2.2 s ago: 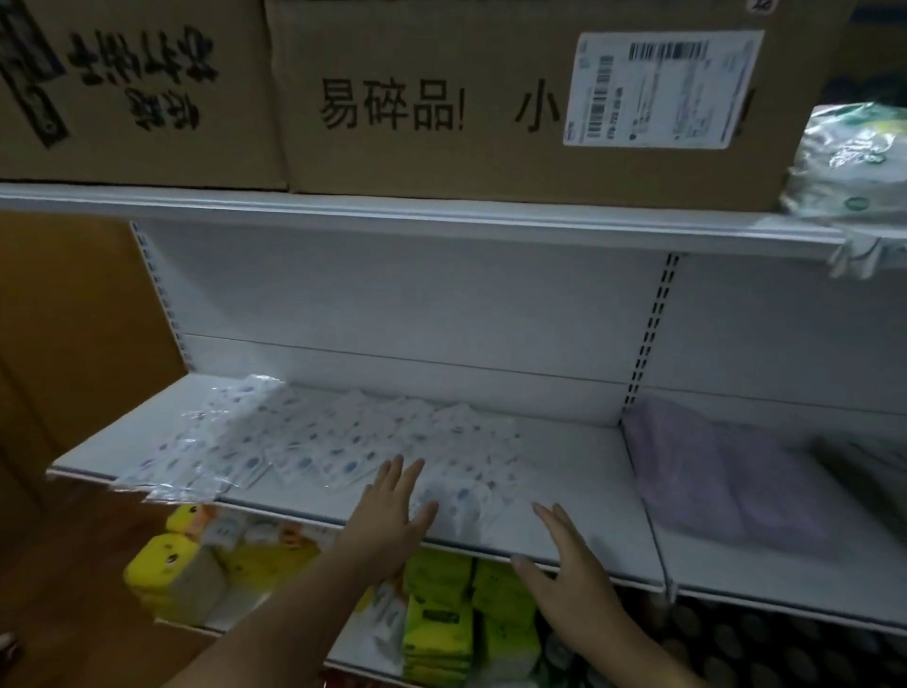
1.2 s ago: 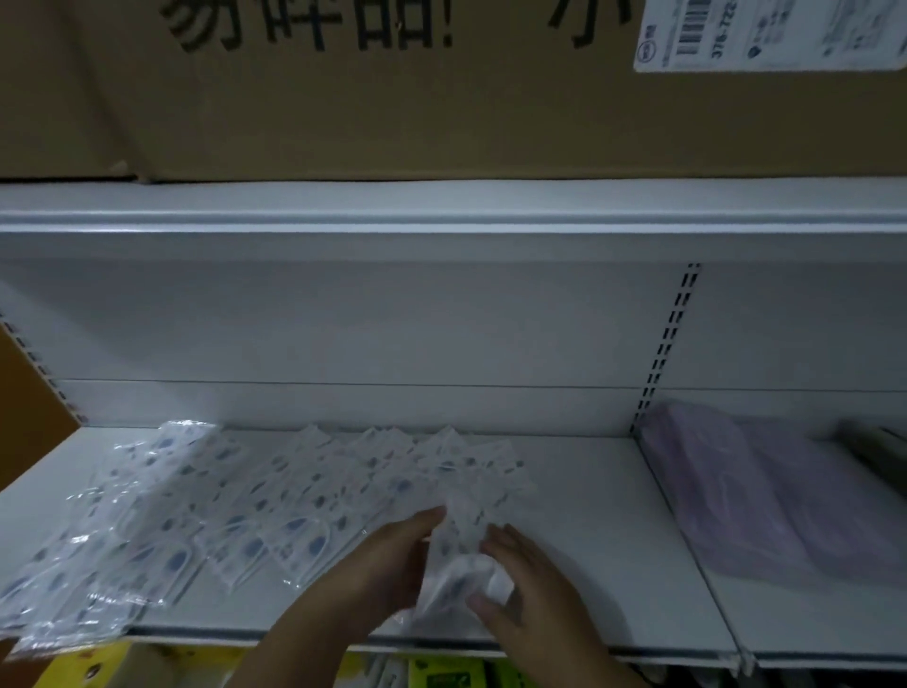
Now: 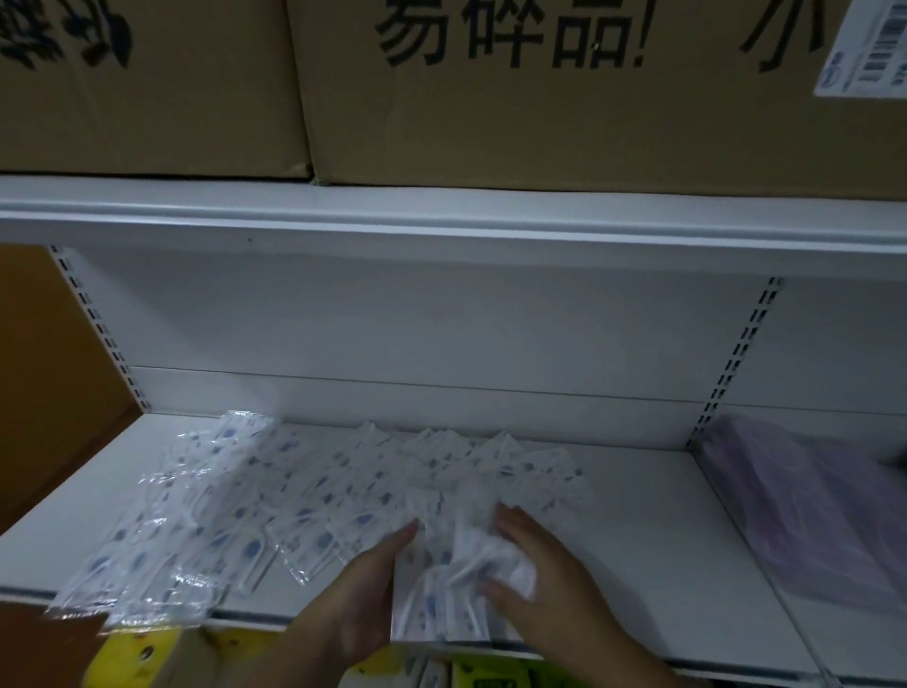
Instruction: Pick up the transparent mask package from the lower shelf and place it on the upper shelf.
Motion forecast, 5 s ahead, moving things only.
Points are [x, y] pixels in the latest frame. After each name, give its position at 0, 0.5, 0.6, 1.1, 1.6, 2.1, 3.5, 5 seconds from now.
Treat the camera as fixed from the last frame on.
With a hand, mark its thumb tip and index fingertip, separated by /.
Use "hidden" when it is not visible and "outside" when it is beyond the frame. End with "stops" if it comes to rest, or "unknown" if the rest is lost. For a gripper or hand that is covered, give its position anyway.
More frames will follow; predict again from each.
stack of clear-wrapped patterned masks: [442, 575] [424, 574] [421, 576] [430, 578] [401, 592] [377, 584] [485, 574] outside
left hand: [430, 532]/[459, 541] [423, 589]/[437, 553] [420, 589]/[432, 553] [422, 555]/[441, 549] [398, 618]/[414, 565] [371, 584]/[388, 563] [474, 521]/[500, 550] outside
right hand: [471, 581]/[485, 509] [488, 551]/[517, 494] [491, 564]/[533, 506] [479, 559]/[493, 493] [460, 570]/[489, 504] [500, 537]/[510, 501] [515, 644]/[487, 586] unknown

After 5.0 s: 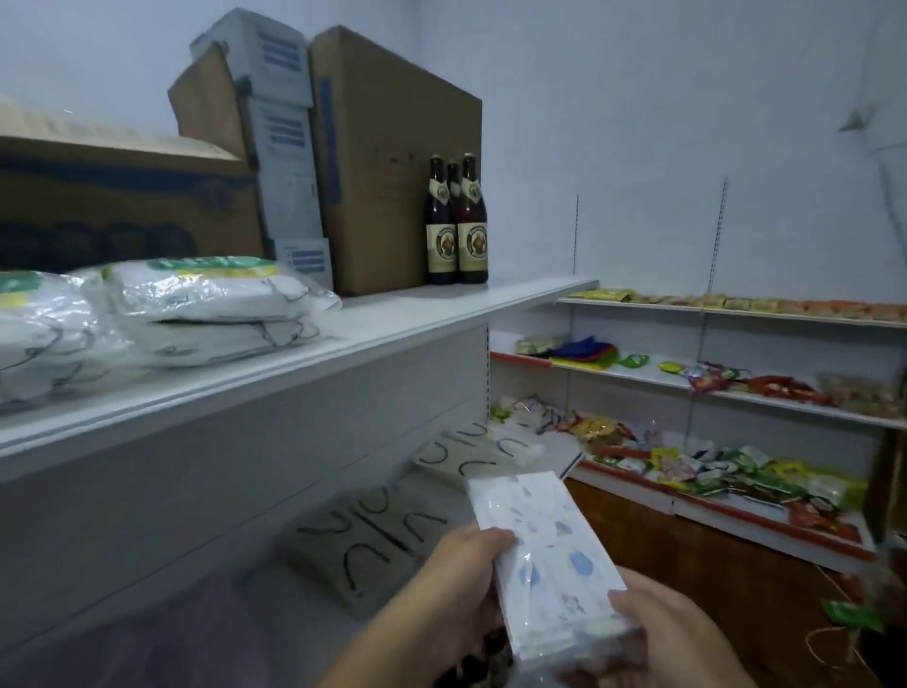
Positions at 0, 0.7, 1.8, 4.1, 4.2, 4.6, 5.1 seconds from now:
stack of clear-wrapped patterned masks: [550, 567] [491, 242] [440, 286] hidden hidden hidden hidden
left hand: [513, 543]/[535, 541] [470, 237]/[472, 249] [409, 275]/[406, 286] unknown
right hand: [597, 600]/[573, 601] [525, 260]/[521, 261] [455, 281]/[450, 277] unknown

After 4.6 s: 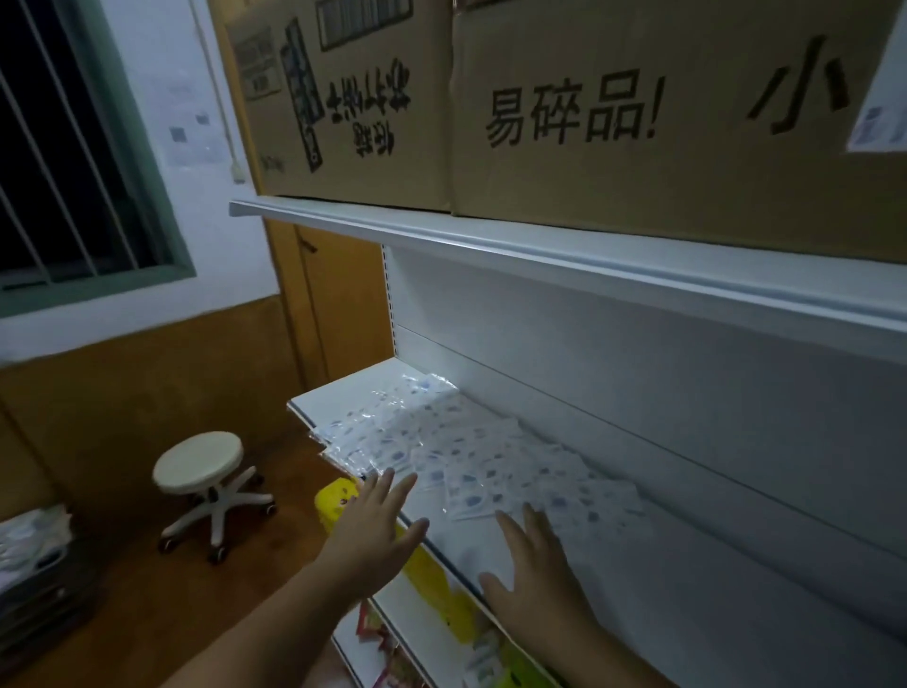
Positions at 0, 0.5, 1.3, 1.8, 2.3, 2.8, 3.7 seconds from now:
stack of clear-wrapped patterned masks: [475, 489] [475, 489] [451, 536] [474, 540] [482, 548] [452, 518] [445, 527]
left hand: [428, 514]/[415, 464] [421, 427]/[430, 418] unknown
right hand: [479, 558]/[500, 498] [462, 483]/[518, 467] [435, 498]/[447, 459] [557, 511]/[598, 494] [503, 528]/[509, 506] [515, 492]/[569, 479] [412, 501]/[443, 460]

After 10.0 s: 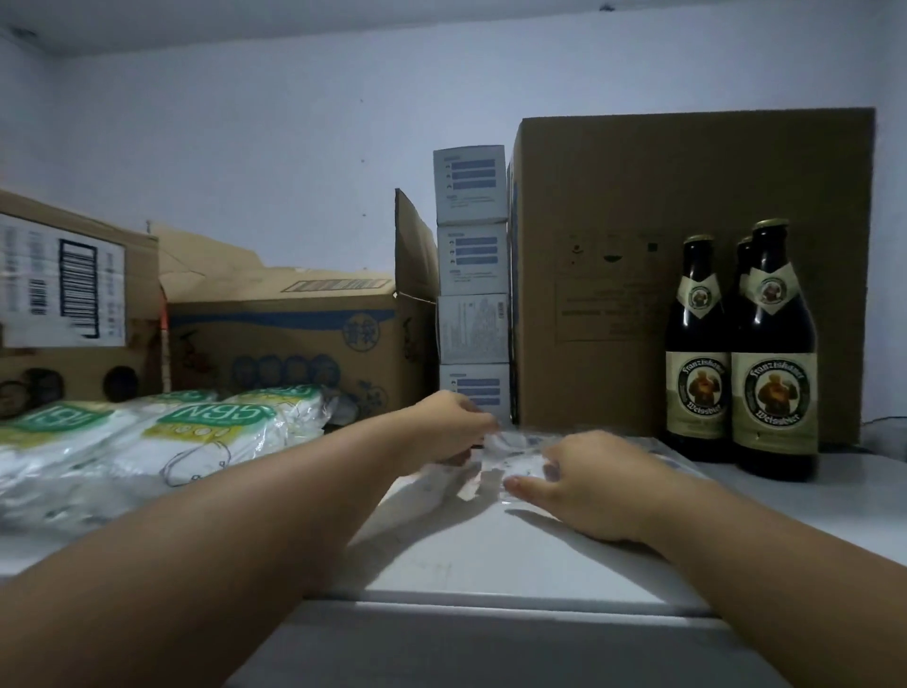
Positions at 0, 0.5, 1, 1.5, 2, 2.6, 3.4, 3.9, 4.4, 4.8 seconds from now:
stack of clear-wrapped patterned masks: [513, 465] [415, 499] hidden hidden hidden hidden hidden hidden hidden hidden
left hand: [497, 420]/[492, 431] [80, 317]/[121, 323] outside outside outside outside outside outside outside outside
right hand: [496, 476]/[539, 487] [21, 464]/[101, 355] unknown

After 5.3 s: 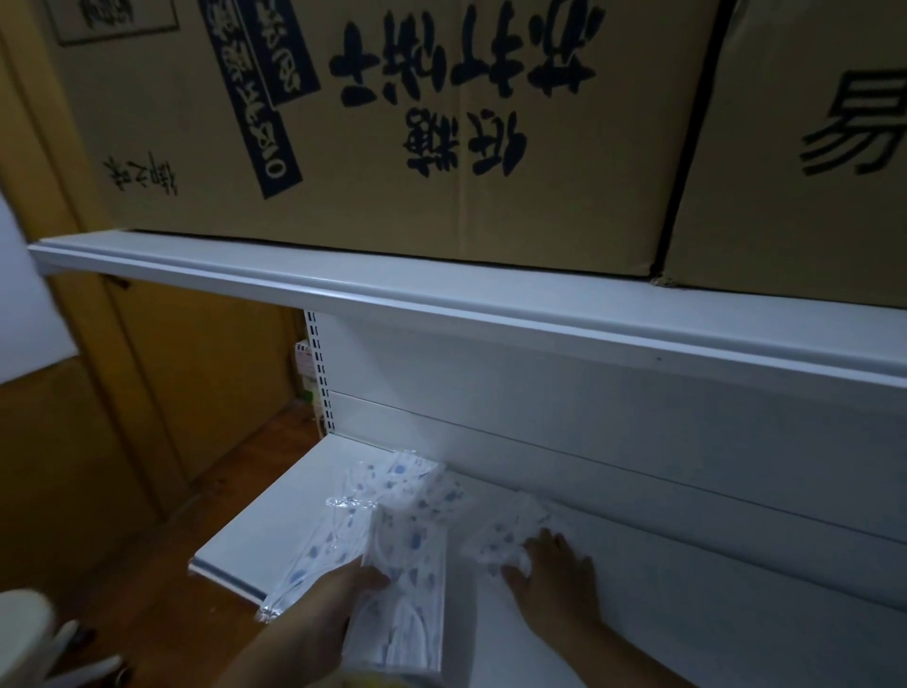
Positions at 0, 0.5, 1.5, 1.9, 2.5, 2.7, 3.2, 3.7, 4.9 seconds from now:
stack of clear-wrapped patterned masks: [401, 593] [415, 604] [348, 606] [284, 621] [399, 597] [475, 588] outside hidden hidden
left hand: [393, 585]/[409, 567] [417, 588]/[437, 570] [347, 595]/[360, 586] [271, 615]/[277, 598] [388, 530]/[422, 552] [463, 581]/[480, 567] outside unknown
right hand: [504, 558]/[525, 534] [426, 637]/[446, 552] [354, 662]/[363, 563] [386, 585]/[407, 532] [415, 583]/[425, 510] [500, 580]/[550, 519] outside unknown

